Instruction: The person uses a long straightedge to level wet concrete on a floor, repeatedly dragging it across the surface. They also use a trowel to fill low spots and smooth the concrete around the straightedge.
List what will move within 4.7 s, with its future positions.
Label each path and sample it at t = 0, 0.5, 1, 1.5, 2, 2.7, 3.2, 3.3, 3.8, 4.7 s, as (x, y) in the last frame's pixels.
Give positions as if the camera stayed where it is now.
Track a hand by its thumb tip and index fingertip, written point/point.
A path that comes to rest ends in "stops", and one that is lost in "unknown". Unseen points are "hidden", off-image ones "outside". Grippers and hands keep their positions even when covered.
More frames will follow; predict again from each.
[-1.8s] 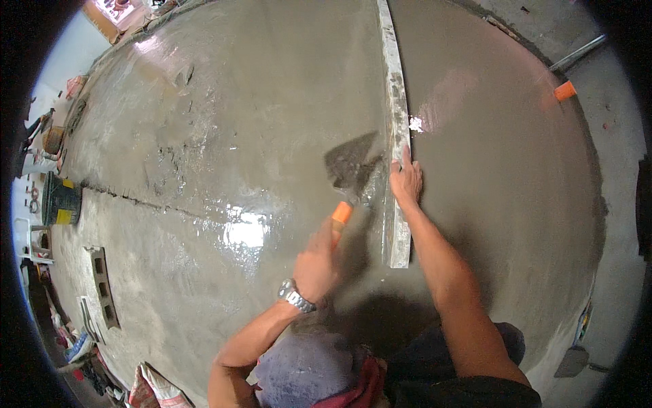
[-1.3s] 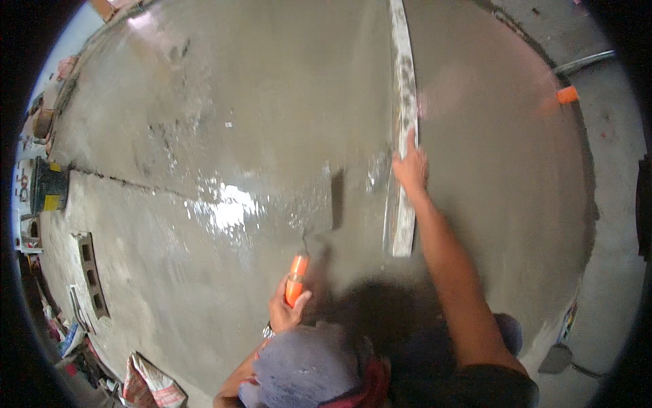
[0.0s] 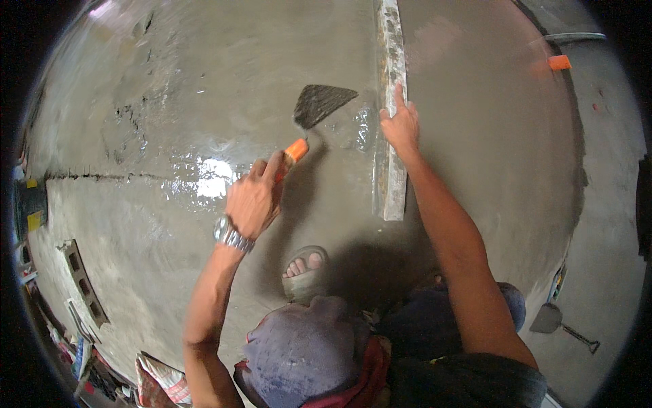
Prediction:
trowel with orange handle: (306, 124) (317, 158) (270, 179) (234, 203) (139, 276) (135, 285) stops
long metal straightedge: (394, 87) (395, 90) (392, 93) (394, 80) (390, 83) (387, 80) (383, 74) (382, 70) (374, 68) (368, 64)
left hand: (280, 182)/(280, 153) (279, 217)/(288, 188) (270, 251)/(256, 229) (240, 274)/(230, 262) (162, 292)/(167, 293) (152, 285)/(158, 297) stops
right hand: (385, 114)/(402, 84) (383, 113)/(401, 84) (382, 116)/(400, 86) (381, 109)/(398, 79) (379, 116)/(396, 86) (377, 117)/(394, 86) (373, 110)/(390, 79) (373, 107)/(389, 76) (364, 110)/(380, 78) (357, 103)/(374, 72)

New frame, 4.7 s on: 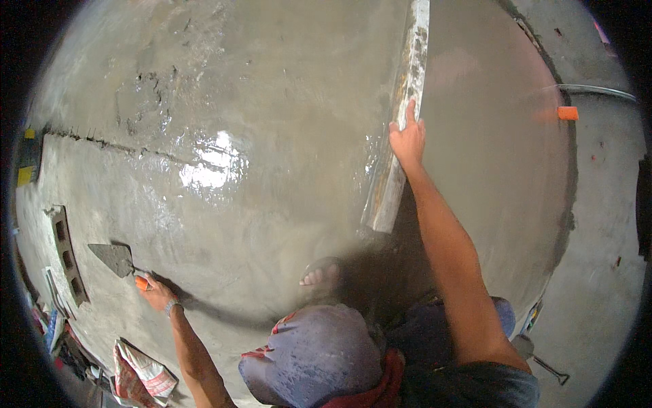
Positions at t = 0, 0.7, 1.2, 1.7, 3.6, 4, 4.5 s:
long metal straightedge: (410, 94) (402, 91) (402, 91) (393, 91) (388, 64) (385, 60) (384, 58)
right hand: (392, 127)/(414, 102) (386, 124)/(407, 98) (383, 123)/(404, 97) (378, 123)/(399, 96) (364, 125)/(385, 94) (364, 123)/(384, 92) (360, 116)/(381, 85)

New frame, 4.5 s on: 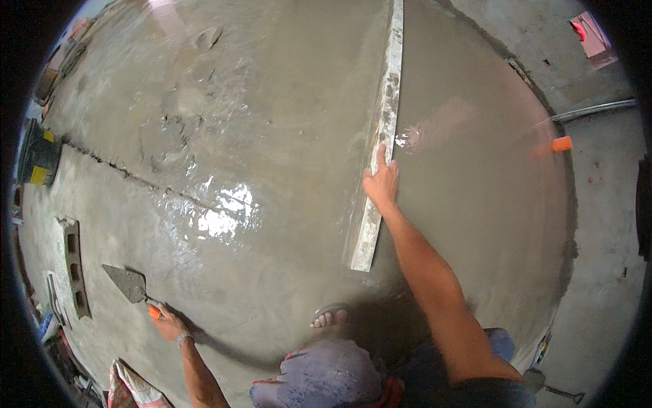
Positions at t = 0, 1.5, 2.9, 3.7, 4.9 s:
trowel with orange handle: (139, 294) (140, 299) (105, 203) (139, 128) (181, 130)
long metal straightedge: (386, 119) (378, 124) (379, 98) (380, 87) (382, 115)
left hand: (158, 304)/(150, 311) (163, 313)/(159, 320) (114, 232)/(109, 233) (140, 151)/(133, 147) (166, 161)/(166, 160)
right hand: (365, 175)/(384, 145) (366, 183)/(384, 152) (357, 197)/(386, 186) (361, 206)/(391, 198) (354, 207)/(384, 193)

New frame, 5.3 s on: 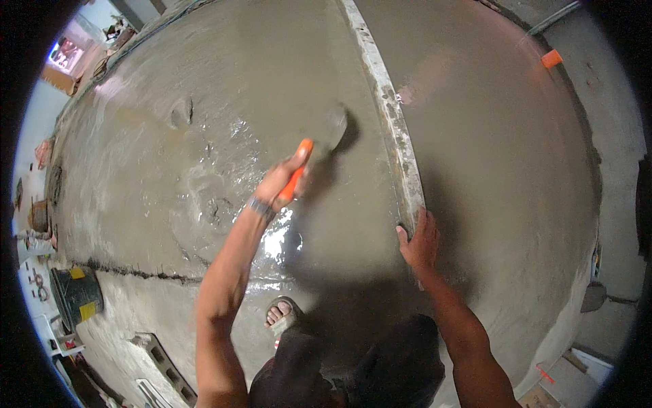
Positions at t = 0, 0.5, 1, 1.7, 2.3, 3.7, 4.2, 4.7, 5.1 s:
trowel with orange handle: (320, 146) (356, 94) (329, 80) (281, 146) (160, 262) (219, 259) (287, 231) (364, 204) (357, 168)
long metal straightedge: (395, 124) (398, 126) (394, 127) (399, 131) (386, 111) (379, 101) (404, 156) (404, 161) (402, 156)
left hand: (302, 152)/(308, 164) (341, 108)/(347, 114) (318, 101)/(322, 91) (270, 193)/(264, 168) (177, 281)/(166, 278) (232, 288)/(228, 280) (285, 273)/(277, 257) (363, 250)/(353, 223) (359, 225)/(353, 191)
right hand: (403, 229)/(425, 208) (401, 231)/(423, 209) (399, 230)/(421, 207) (405, 227)/(427, 205) (410, 222)/(428, 202) stops

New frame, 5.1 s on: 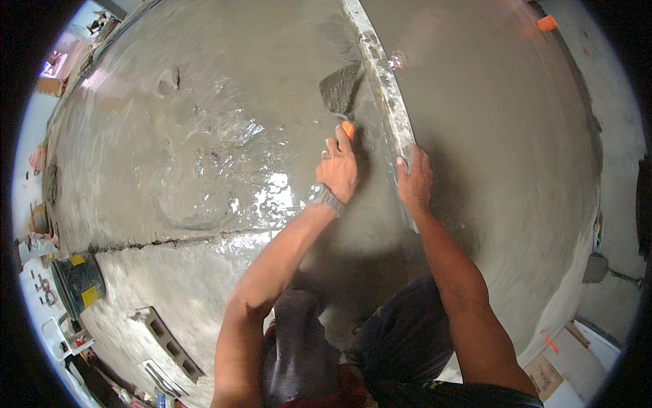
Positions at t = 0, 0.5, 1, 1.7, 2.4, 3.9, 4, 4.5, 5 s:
trowel with orange handle: (341, 105) (319, 113) (336, 130) (295, 105) (158, 140) (186, 60) (158, 96) (153, 103) (177, 74)
long metal straightedge: (389, 96) (390, 94) (388, 93) (381, 68) (373, 52) (380, 54) (382, 53) (376, 47) (375, 48)
left hand: (347, 164)/(338, 128) (323, 158)/(310, 131) (345, 170)/(328, 144) (301, 144)/(280, 126) (166, 154)/(162, 158) (194, 75)/(190, 75) (163, 109)/(159, 110) (162, 112)/(160, 113) (178, 87)/(178, 85)
right hand: (400, 161)/(416, 146) (401, 162)/(417, 146) (399, 163)/(416, 147) (406, 160)/(422, 146) (406, 165)/(425, 152) (402, 171)/(425, 159) stops

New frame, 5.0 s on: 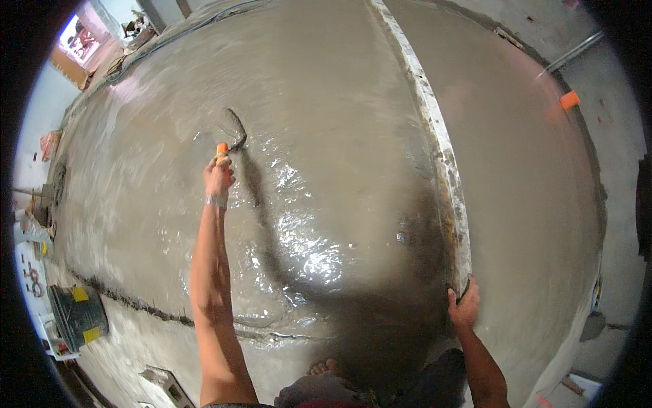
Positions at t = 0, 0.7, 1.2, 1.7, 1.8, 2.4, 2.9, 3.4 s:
trowel with orange handle: (226, 140) (375, 53) (320, 115) (240, 291) (235, 305) (251, 324) (236, 323) (218, 344)
long metal straightedge: (444, 158) (439, 156) (441, 166) (449, 181) (450, 183) (454, 207) (452, 201) (453, 193)
left hand: (227, 158)/(226, 153) (368, 47)/(366, 54) (318, 158)/(303, 143) (258, 328)/(240, 316) (255, 339)/(236, 327) (266, 356)/(248, 345) (260, 354)/(244, 349) (244, 366)/(235, 363)
right hand: (451, 290)/(472, 277) (446, 293)/(467, 278) (448, 292)/(467, 276) (453, 285)/(469, 265) stops

